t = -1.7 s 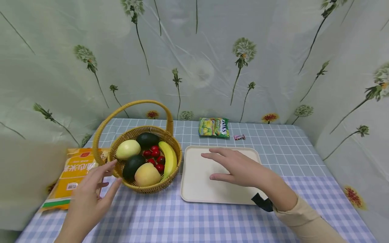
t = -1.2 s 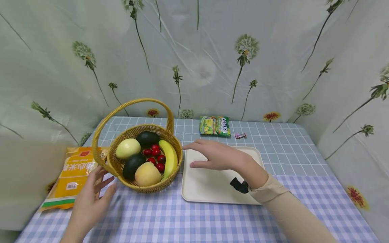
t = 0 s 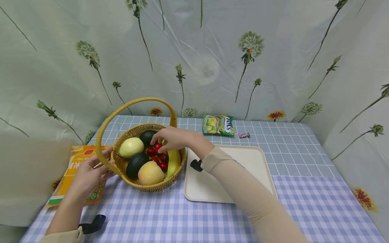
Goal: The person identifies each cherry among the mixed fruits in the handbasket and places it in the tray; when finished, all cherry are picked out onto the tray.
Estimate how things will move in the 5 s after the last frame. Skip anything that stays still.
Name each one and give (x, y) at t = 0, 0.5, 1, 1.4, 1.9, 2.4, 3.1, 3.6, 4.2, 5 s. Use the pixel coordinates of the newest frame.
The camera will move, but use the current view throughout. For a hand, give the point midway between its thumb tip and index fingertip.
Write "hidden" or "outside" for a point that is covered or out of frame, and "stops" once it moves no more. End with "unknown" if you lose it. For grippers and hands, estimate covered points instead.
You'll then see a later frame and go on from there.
red cherry: (160, 151) (159, 152) (158, 153) (158, 154) (158, 155) (158, 154) (158, 151) (169, 142) (198, 145) (196, 155)
right hand: (152, 149) (150, 152) (153, 155) (154, 156) (156, 157) (158, 156) (157, 154) (165, 145) (195, 147) (195, 157)

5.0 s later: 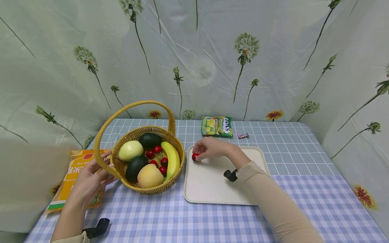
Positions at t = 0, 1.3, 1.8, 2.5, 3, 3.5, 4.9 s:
right hand: (194, 159) (192, 152) (177, 143) (150, 148) (143, 151) (143, 156) (145, 158)

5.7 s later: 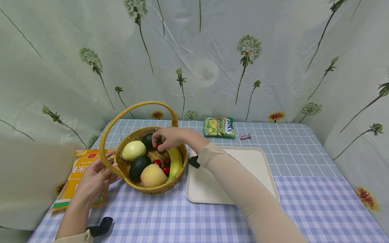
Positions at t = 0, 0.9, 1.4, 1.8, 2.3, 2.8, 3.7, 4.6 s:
red cherry: (159, 144) (175, 143) (197, 143) (209, 150) (209, 158) stops
right hand: (154, 149) (172, 145) (194, 146) (205, 154) (207, 162) (205, 162) (201, 153) (170, 146)

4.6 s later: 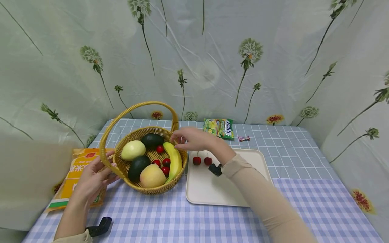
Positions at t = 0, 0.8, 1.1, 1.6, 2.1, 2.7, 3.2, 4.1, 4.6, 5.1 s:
red cherry: (160, 149) hidden hidden hidden hidden (157, 158) (157, 157) (155, 159) (160, 154) (177, 149)
right hand: (170, 146) (151, 149) (151, 149) (150, 152) (148, 156) (152, 157) (151, 156) (149, 159) (156, 158) (174, 153)

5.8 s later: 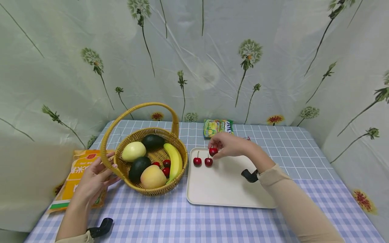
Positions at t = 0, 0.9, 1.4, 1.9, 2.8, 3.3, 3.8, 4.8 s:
red cherry: (213, 151) (224, 160) (221, 160) stops
right hand: (210, 155) (221, 164) (217, 165) (216, 165) (214, 156) (190, 153) (167, 154) (147, 161)

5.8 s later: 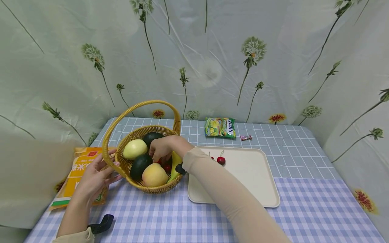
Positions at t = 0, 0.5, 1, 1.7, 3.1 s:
red cherry: (157, 162) (157, 162) (157, 162) (157, 160) (221, 148)
right hand: (148, 160) (150, 159) (156, 162) (157, 161) (219, 151)

